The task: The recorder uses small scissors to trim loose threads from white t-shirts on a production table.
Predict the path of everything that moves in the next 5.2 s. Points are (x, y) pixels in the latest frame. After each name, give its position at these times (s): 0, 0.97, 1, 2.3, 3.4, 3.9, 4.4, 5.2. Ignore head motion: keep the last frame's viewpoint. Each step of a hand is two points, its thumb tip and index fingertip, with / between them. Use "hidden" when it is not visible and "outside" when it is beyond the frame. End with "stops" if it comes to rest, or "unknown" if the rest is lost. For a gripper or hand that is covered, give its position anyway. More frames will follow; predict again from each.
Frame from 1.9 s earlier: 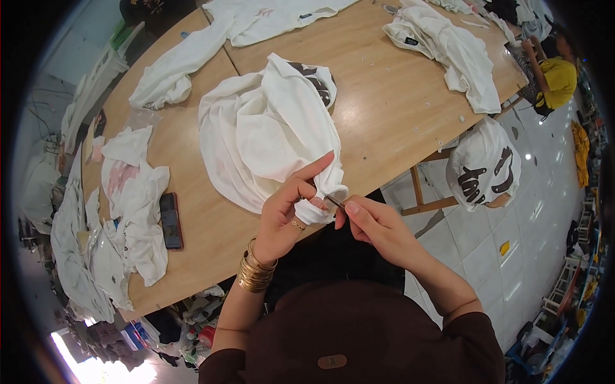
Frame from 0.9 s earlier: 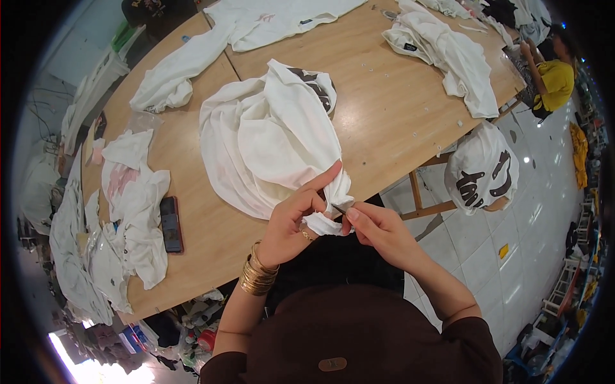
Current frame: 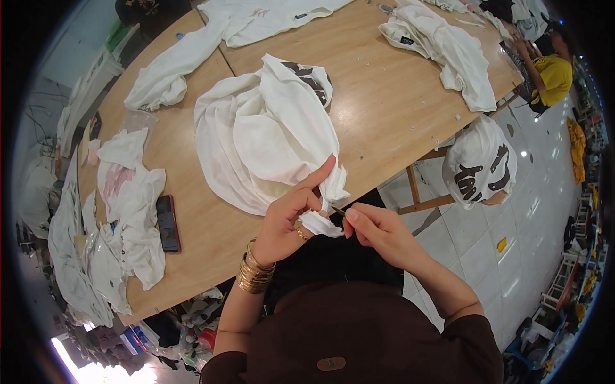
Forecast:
left hand: (323, 224)/(316, 218) (326, 230)/(314, 225) (325, 229)/(313, 224) (324, 227)/(313, 221) (324, 228)/(314, 222) (331, 229)/(319, 222) stops
right hand: (351, 210)/(351, 234) (344, 216)/(344, 225) (344, 215)/(344, 224) (348, 212)/(350, 230) (348, 209)/(349, 216) stops

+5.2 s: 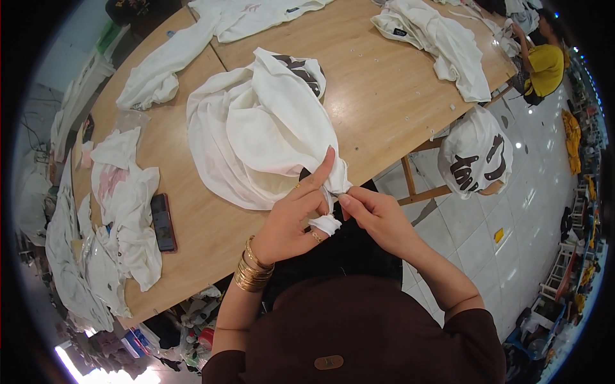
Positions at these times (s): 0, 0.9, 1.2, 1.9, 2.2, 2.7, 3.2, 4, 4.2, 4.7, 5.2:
small blue-handled scissors: (336, 196) (335, 193) (340, 198) (335, 194) (332, 198) (374, 167) (373, 171) (363, 176) (362, 172) (374, 179) (325, 209)
left hand: (331, 224)/(315, 216) (329, 225)/(314, 218) (317, 226)/(306, 218) (315, 225)/(302, 218) (309, 208)/(307, 200) (283, 154)/(299, 156) (245, 168)/(229, 155) (314, 205)/(312, 206) (311, 203)/(311, 207) (302, 197)/(305, 211) (310, 212)/(305, 217)
right hand: (344, 198)/(347, 211) (342, 195)/(346, 207) (346, 198)/(350, 216) (343, 197)/(344, 207) (342, 203)/(347, 216) (345, 183)/(352, 179) (349, 186)/(355, 178) (344, 189)/(350, 179) (342, 187)/(349, 181) (350, 181)/(353, 170) (334, 209)/(331, 229)

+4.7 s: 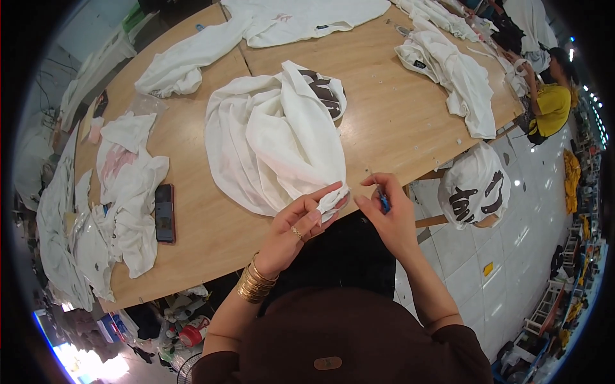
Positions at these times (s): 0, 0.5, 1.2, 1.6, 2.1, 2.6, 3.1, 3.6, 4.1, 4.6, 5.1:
small blue-handled scissors: (383, 200) (336, 221) (342, 230) (341, 225) (330, 223) (329, 223) (329, 224) (334, 221) (330, 221) (330, 221) (335, 222)
left hand: (317, 207)/(318, 221) (322, 222)/(316, 226) (326, 225)/(318, 229) (318, 221)/(315, 228) (313, 218)/(309, 229) (310, 220)/(303, 231) (311, 227)/(301, 234) (312, 226)/(303, 235) (310, 227)/(302, 236) (316, 230)/(305, 237) (321, 229)/(309, 237)
right hand: (361, 199)/(365, 189) (345, 222)/(338, 241) (345, 219)/(339, 246) (345, 218)/(339, 243) (340, 221)/(336, 245) (339, 225)/(337, 248) (339, 223)/(337, 246) (343, 220)/(339, 244) (337, 221)/(337, 244) (339, 221)/(337, 244) (343, 221)/(339, 246)

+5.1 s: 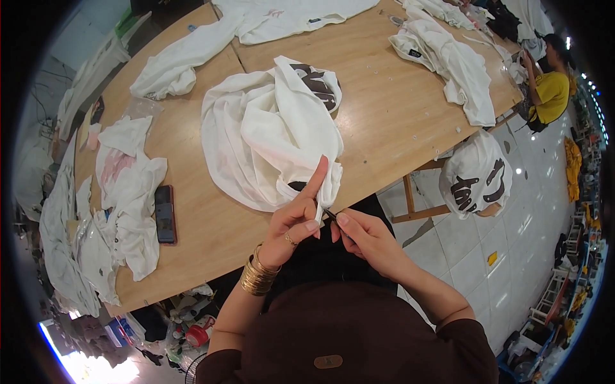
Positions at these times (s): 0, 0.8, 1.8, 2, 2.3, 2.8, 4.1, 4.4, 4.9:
small blue-handled scissors: (333, 216) (355, 218) (349, 193) (365, 198) (365, 207) (340, 222) stops
left hand: (318, 223)/(307, 232) (312, 221)/(305, 231) (305, 210)/(308, 213) (316, 202)/(321, 214) (312, 209)/(314, 221) (317, 217)/(314, 223) unknown
right hand: (341, 214)/(338, 241) (341, 211)/(346, 198) (332, 197)/(339, 189) (344, 197)/(352, 184) (347, 211)/(349, 198) (338, 231)/(335, 230) (342, 214)/(345, 247) stops

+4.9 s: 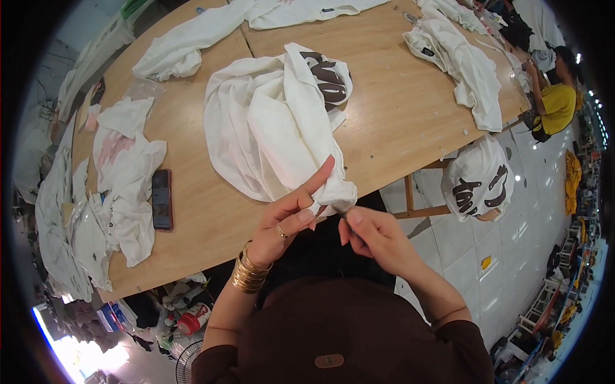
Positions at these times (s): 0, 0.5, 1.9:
small blue-handled scissors: (345, 213) (332, 211) (369, 187)
right hand: (353, 208)/(351, 240) (340, 211)/(344, 239) (345, 194)/(350, 190)

